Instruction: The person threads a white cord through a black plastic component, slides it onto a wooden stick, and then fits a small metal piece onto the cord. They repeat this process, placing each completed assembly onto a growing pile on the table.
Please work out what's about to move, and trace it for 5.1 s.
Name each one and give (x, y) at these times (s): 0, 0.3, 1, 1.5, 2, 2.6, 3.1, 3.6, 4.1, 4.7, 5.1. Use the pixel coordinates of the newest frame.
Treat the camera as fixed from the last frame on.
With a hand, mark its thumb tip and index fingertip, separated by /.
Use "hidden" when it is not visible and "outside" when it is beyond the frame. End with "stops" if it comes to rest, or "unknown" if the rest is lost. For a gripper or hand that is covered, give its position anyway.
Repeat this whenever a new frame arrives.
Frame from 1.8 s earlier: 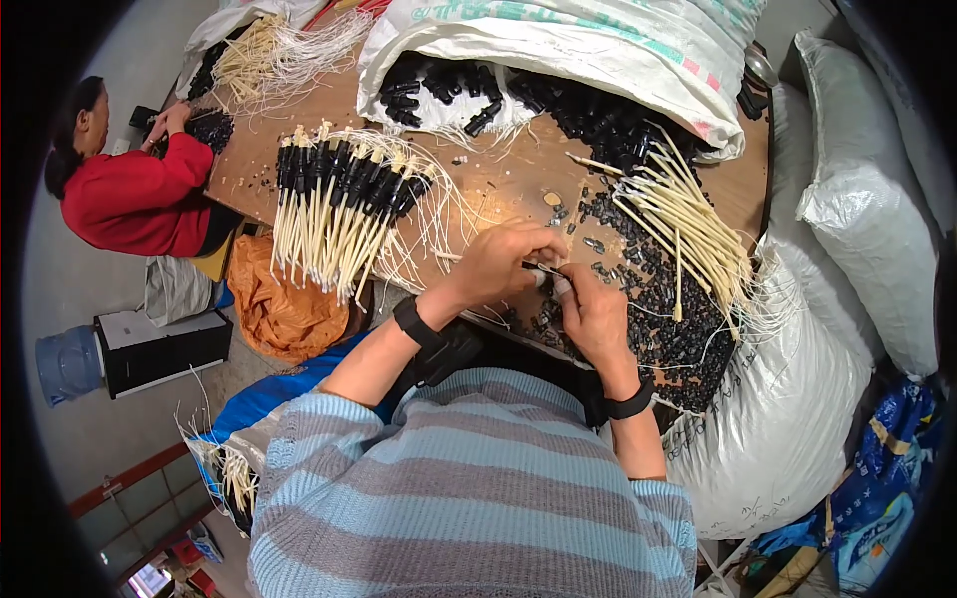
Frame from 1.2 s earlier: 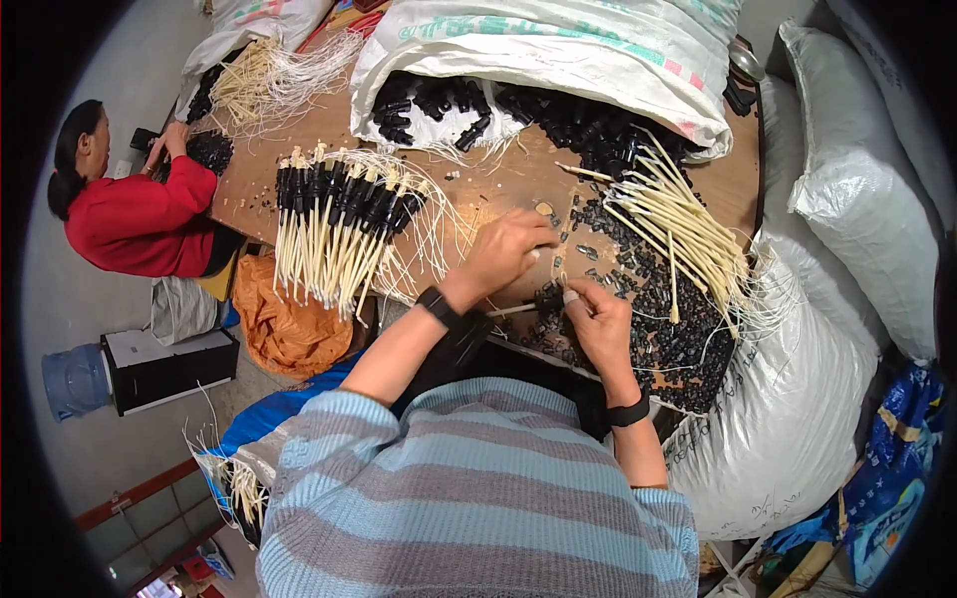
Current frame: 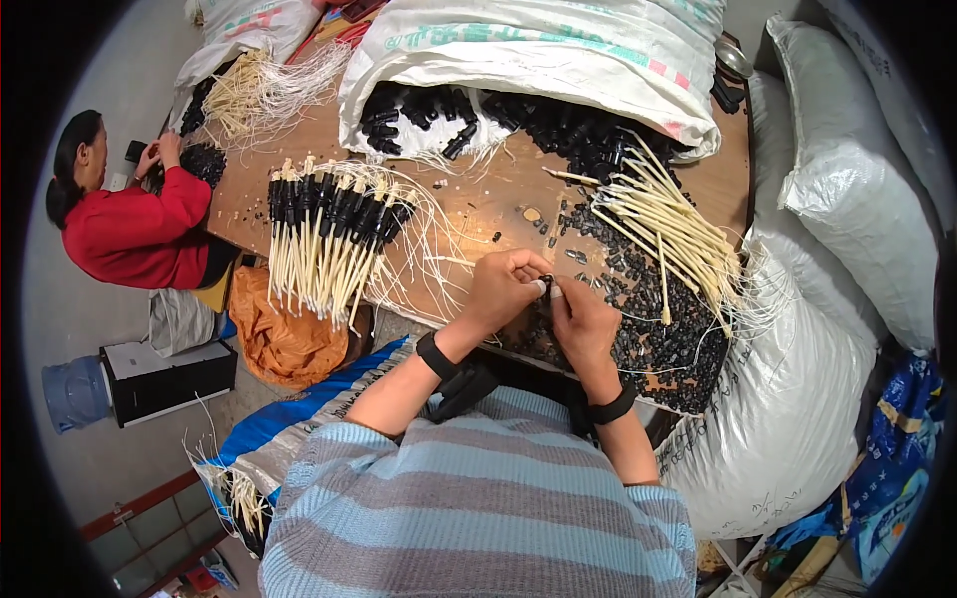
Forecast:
wooden stick with white cord: (508, 278) (508, 276) (470, 282) hidden hidden hidden hidden hidden hidden hidden hidden
wooden stick with white cord: hidden hidden hidden hidden (608, 234) (550, 266) (467, 234) (503, 270) (491, 282) (499, 293) hidden
black plastic sleeve: hidden hidden hidden hidden (485, 173) (511, 241) (475, 226) (523, 265) (536, 284) (534, 297) (530, 304)
left hand: (540, 284)/(548, 271) (533, 278)/(544, 264) (521, 291)/(534, 270) (412, 201)/(409, 158) (469, 175)/(486, 158) (509, 242)/(527, 226) (493, 246)/(493, 238) (512, 277)/(528, 258) (514, 290)/(544, 270) (522, 291)/(533, 282) (515, 292)/(525, 274)
right hand: (558, 292)/(557, 278) (573, 291)/(569, 282) (538, 290)/(549, 276) (549, 282)/(558, 261) (633, 282)/(636, 273) (584, 295)/(578, 277) (640, 276)/(629, 262) (563, 296)/(560, 284) (558, 295)/(556, 284) (547, 298)/(543, 279) (549, 300)/(545, 289)

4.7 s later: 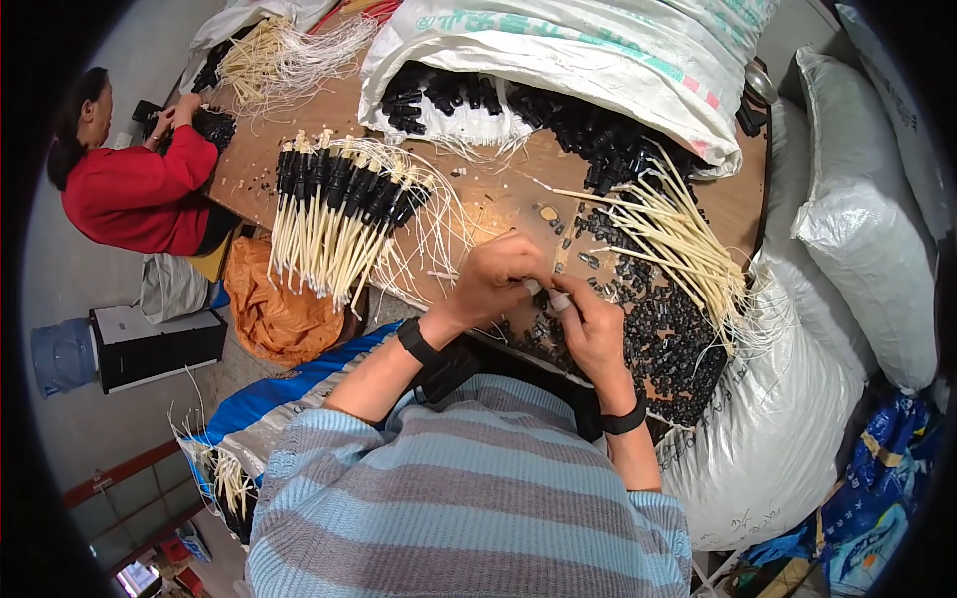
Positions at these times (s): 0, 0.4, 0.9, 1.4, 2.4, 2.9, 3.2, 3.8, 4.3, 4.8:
wooden stick with white cord: (508, 289) hidden hidden hidden (519, 295) (498, 285) (473, 278) (282, 196) (368, 208) (373, 212)
black plastic sleeve: (543, 296) (537, 302) (564, 286) (559, 279) (546, 291) (524, 283) (525, 274) (298, 163) (430, 197) (437, 204)
left hand: (531, 288)/(544, 281) (523, 289)/(535, 272) (547, 274)/(564, 269) (549, 282)/(562, 268) (533, 301)/(556, 283) (514, 296)/(531, 278) (501, 289)/(511, 267) (301, 167)/(293, 153) (394, 203)/(409, 169) (420, 217)/(445, 185)
right hand: (555, 298)/(554, 279) (557, 300)/(554, 289) (581, 278)/(578, 278) (571, 283)/(575, 274) (578, 313)/(563, 284) (542, 302)/(541, 285) (527, 287)/(535, 261) (476, 289)/(470, 278) (469, 191)/(465, 169) (482, 241)/(476, 209)

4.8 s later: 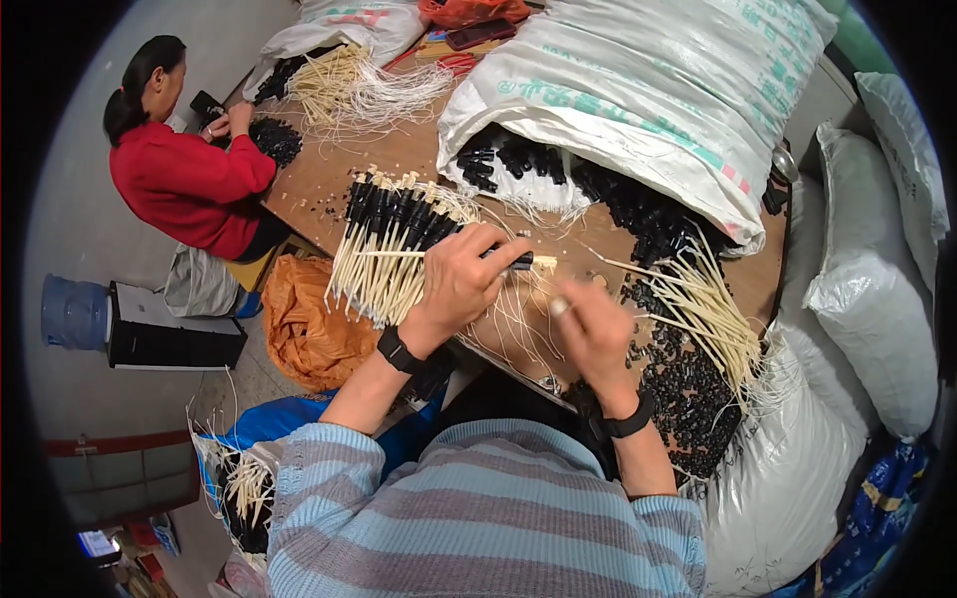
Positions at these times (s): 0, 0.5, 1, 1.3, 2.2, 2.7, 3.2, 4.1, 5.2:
wooden stick with white cord: (456, 257) (356, 242) hidden hidden hidden hidden hidden hidden hidden
black plastic sleeve: (516, 260) (391, 205) hidden hidden hidden hidden hidden hidden hidden
wooden stick with white cord: hidden hidden hidden hidden hidden (646, 282) (631, 318) (541, 312) (544, 322)
black plastic sleeve: hidden hidden hidden hidden (592, 230) (572, 219) (573, 263) (576, 295) (593, 338)
left hand: (498, 270)/(526, 245) (390, 211)/(387, 191) (575, 240)/(606, 217) (594, 228)/(616, 199) (550, 272)/(571, 258) (559, 234)/(577, 222) (571, 271)/(582, 261) (567, 302)/(573, 300) (575, 344)/(601, 330)
right hand: (553, 299)/(553, 270) (524, 322)/(511, 311) (557, 354)/(556, 339) (633, 365)/(635, 351) (705, 293)/(700, 284) (688, 312)/(691, 309) (660, 363)/(657, 355) (614, 343)/(616, 323) (611, 350)/(611, 338)

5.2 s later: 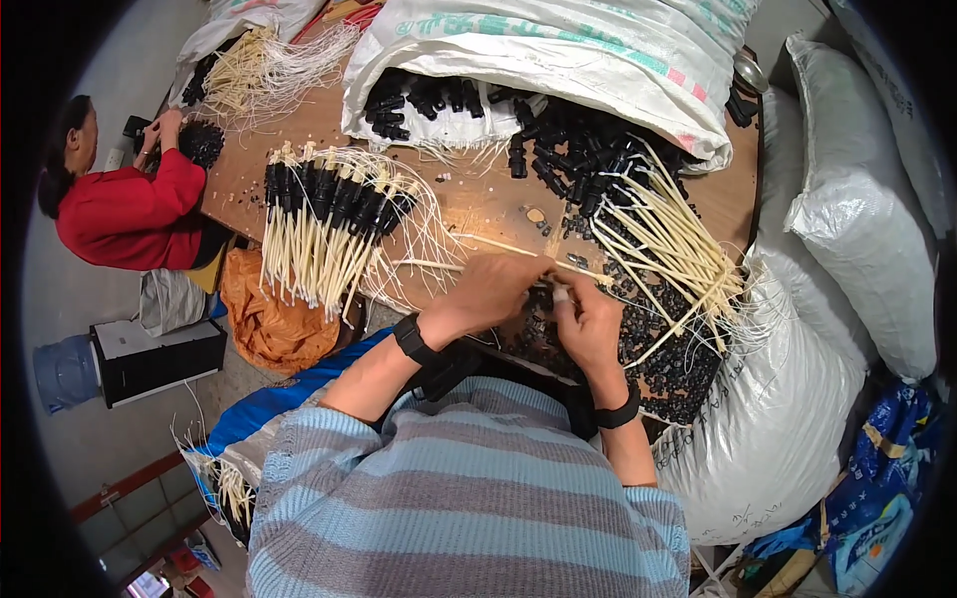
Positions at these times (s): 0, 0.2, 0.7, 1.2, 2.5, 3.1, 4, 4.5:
wooden stick with white cord: (478, 271) (495, 279) (512, 310) (522, 295) (510, 294) (472, 290) hidden hidden
black plastic sleeve: (535, 281) (533, 288) (538, 313) (552, 301) (552, 293) (536, 302) hidden hidden
wooden stick with white cord: (538, 257) (538, 257) (538, 257) (538, 257) (538, 257) (538, 257) (538, 236) (552, 254)
black plastic sleeve: (517, 157) (517, 157) (517, 157) (517, 157) (517, 157) (517, 157) (527, 159) (466, 214)
left hand: (518, 290)/(546, 271) (523, 296)/(548, 275) (504, 279)/(508, 264) (516, 268)/(524, 260) (540, 305)/(564, 280) (520, 309)/(530, 292) (515, 172)/(530, 159) (461, 225)/(472, 198)
right hand: (559, 293)/(557, 278) (544, 301)/(542, 281) (554, 312)/(554, 304) (565, 299)/(563, 297) (592, 298)/(586, 279) (543, 309)/(549, 293) (590, 268)/(587, 259) (588, 301)/(585, 286)

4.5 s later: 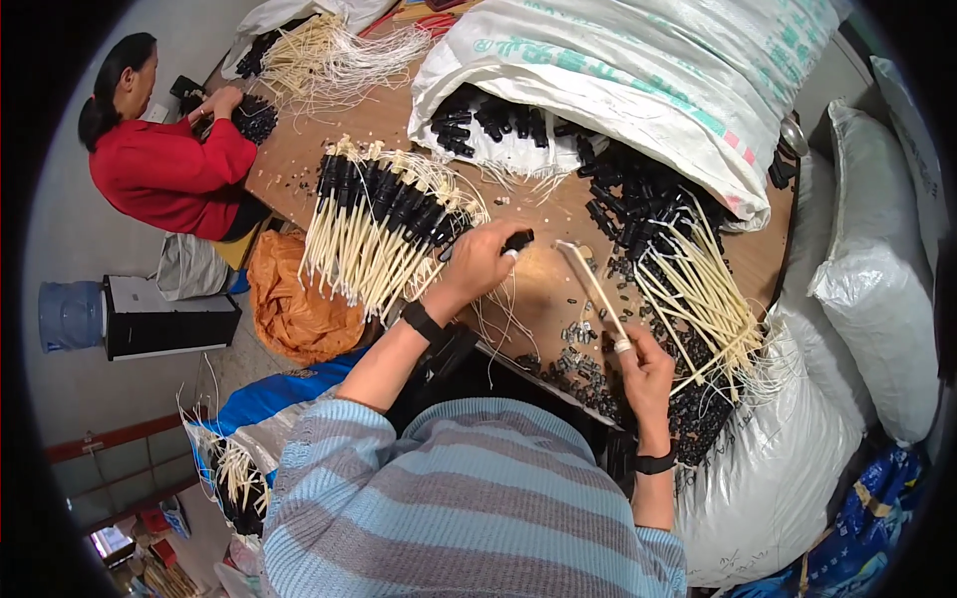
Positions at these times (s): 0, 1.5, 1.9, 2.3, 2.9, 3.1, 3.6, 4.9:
wooden stick with white cord: (600, 293) (544, 306) (544, 320) (552, 321) (563, 323) (564, 314) (559, 318) (313, 229)
black plastic sleeve: (517, 241) (573, 309) (573, 327) (580, 332) (600, 333) (599, 315) (593, 322) (332, 177)
left hand: (511, 251)/(524, 226) (549, 311)/(575, 298) (556, 336)/(590, 317) (563, 325)/(576, 325) (578, 277)/(586, 264) (602, 313)/(606, 297) (589, 312)/(599, 299) (363, 186)/(355, 164)
right hand: (620, 340)/(619, 326) (600, 330)/(598, 319) (586, 340)/(588, 325) (586, 337)/(584, 326) (619, 328)/(615, 331) (607, 317)/(601, 314) (604, 323)/(604, 317) (528, 305)/(531, 294)

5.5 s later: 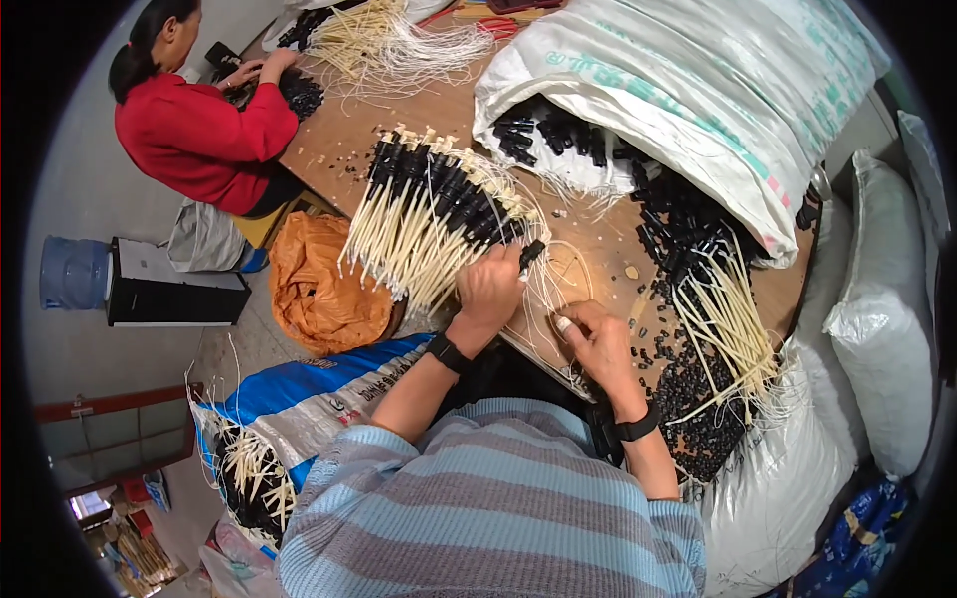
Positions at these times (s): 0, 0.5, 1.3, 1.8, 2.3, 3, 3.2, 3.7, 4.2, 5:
wooden stick with white cord: (495, 289) (526, 299) (405, 211) hidden hidden hidden hidden hidden hidden hidden
black plastic sleeve: (531, 253) (571, 283) (417, 165) hidden hidden hidden hidden hidden hidden hidden
wooden stick with white cord: hidden hidden hidden (688, 341) (660, 329) (648, 346) (631, 349) (570, 292) (567, 310) (571, 317)
black plastic sleeve: hidden hidden hidden (647, 241) (599, 270) (608, 297) (616, 325) (595, 285) (603, 316) (611, 328)
left hand: (515, 277)/(515, 259) (554, 299)/(565, 269) (445, 195)/(438, 154) (629, 246)/(658, 242) (586, 277)/(608, 260) (601, 306)/(626, 297) (605, 316)/(631, 322) (603, 297)/(605, 296) (588, 320)/(613, 308) (606, 336)/(625, 331)
right hand: (565, 320)/(565, 313) (592, 281)/(581, 282) (549, 368)/(548, 342) (710, 397)/(709, 380) (667, 350)/(669, 334) (650, 354)/(650, 342) (644, 366)/(657, 346) (667, 371)/(666, 372) (636, 347)/(638, 336) (627, 352)/(628, 340)

